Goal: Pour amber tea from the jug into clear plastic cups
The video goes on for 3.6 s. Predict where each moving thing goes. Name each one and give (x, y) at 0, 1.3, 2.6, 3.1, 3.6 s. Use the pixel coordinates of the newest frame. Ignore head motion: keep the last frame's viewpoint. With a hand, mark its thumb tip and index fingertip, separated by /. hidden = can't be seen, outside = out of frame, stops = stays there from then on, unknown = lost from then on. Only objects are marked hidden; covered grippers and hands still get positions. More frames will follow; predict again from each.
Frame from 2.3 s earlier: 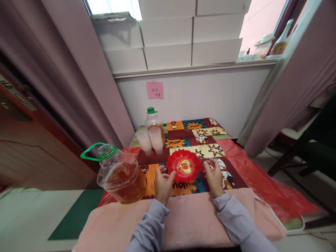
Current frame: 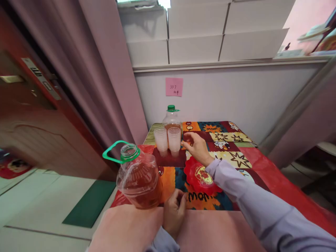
red scalloped plastic dish: (203, 176) (203, 176) (203, 169) stops
clear plastic cup: hidden (194, 140) (202, 166) stops
left hand: (186, 193)/(185, 202) (187, 194)/(186, 202) (197, 183)/(184, 170) stops
right hand: (181, 142)/(183, 137) (199, 139)/(200, 142) (219, 167)/(217, 163) (199, 168)/(206, 157) (201, 168)/(206, 154)

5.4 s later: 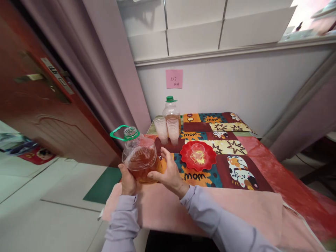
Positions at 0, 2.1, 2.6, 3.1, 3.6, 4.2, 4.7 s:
open tea jug with green handle: (140, 157) (163, 157) (163, 157) (160, 156) (157, 155) (157, 154) (160, 153)
left hand: (118, 163)/(136, 151) (147, 162)/(150, 162) (145, 161)/(152, 158) (143, 159)/(150, 151) (136, 159)/(142, 153) (140, 156)/(140, 151) (142, 156)/(141, 149)
right hand: (145, 176)/(161, 148) (177, 145)/(175, 136) (175, 144)/(176, 139) (179, 142)/(176, 135) (184, 141)/(178, 138) (184, 142)/(180, 140) (185, 142)/(182, 139)

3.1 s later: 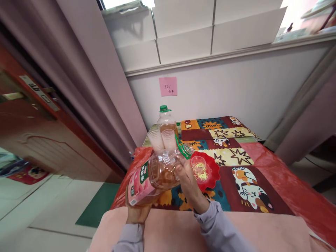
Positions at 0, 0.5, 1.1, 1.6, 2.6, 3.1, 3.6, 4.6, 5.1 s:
left hand: (136, 182)/(144, 170) (128, 181)/(136, 172) (132, 179)/(133, 170) (134, 178)/(134, 168) (134, 177)/(135, 167) (126, 182)/(137, 168) (121, 184)/(134, 169) (118, 187)/(136, 168) (118, 191)/(134, 167)
right hand: (175, 163)/(172, 152) (181, 160)/(175, 154) (182, 159)/(178, 155) (183, 159)/(181, 154) stops

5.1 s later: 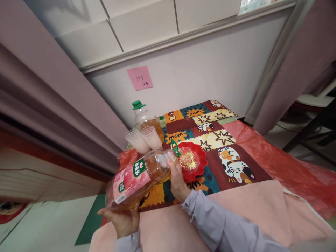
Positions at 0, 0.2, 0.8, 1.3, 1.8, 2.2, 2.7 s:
left hand: (95, 215)/(117, 178) (95, 214)/(117, 177) (95, 215)/(117, 178) (94, 213)/(117, 178) (94, 213)/(117, 179) (96, 211)/(117, 178) (99, 208)/(120, 178)

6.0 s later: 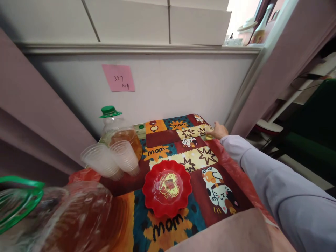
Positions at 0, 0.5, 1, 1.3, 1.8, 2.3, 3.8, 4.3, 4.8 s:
open tea jug with green handle: hidden (86, 221) (98, 214) (99, 212) (93, 216) (86, 215) outside (104, 226) (96, 229)
clear plastic cup: hidden hidden (121, 158) (122, 157) (147, 163) (168, 190) (170, 186) stops
right hand: (204, 133)/(213, 125) (172, 129)/(172, 124) (127, 157)/(129, 162) (129, 158)/(130, 161) (153, 162)/(157, 164) (170, 186)/(168, 171) outside/(64, 205) outside/(92, 199) outside/(75, 209)

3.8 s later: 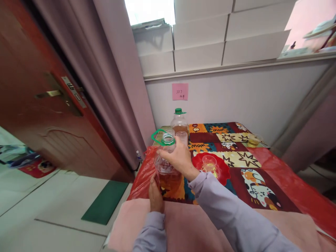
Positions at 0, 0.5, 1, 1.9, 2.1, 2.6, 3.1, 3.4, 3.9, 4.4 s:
open tea jug with green handle: (169, 167) (176, 164) (175, 161) (168, 161) (170, 162) (168, 162) (171, 161) stops
right hand: (157, 151)/(167, 144) (173, 154)/(180, 143) (174, 149)/(180, 141) (187, 152)/(185, 146) (189, 152)/(185, 147) (192, 151)/(188, 147) (195, 152)/(190, 149) (196, 153)/(191, 151) stops

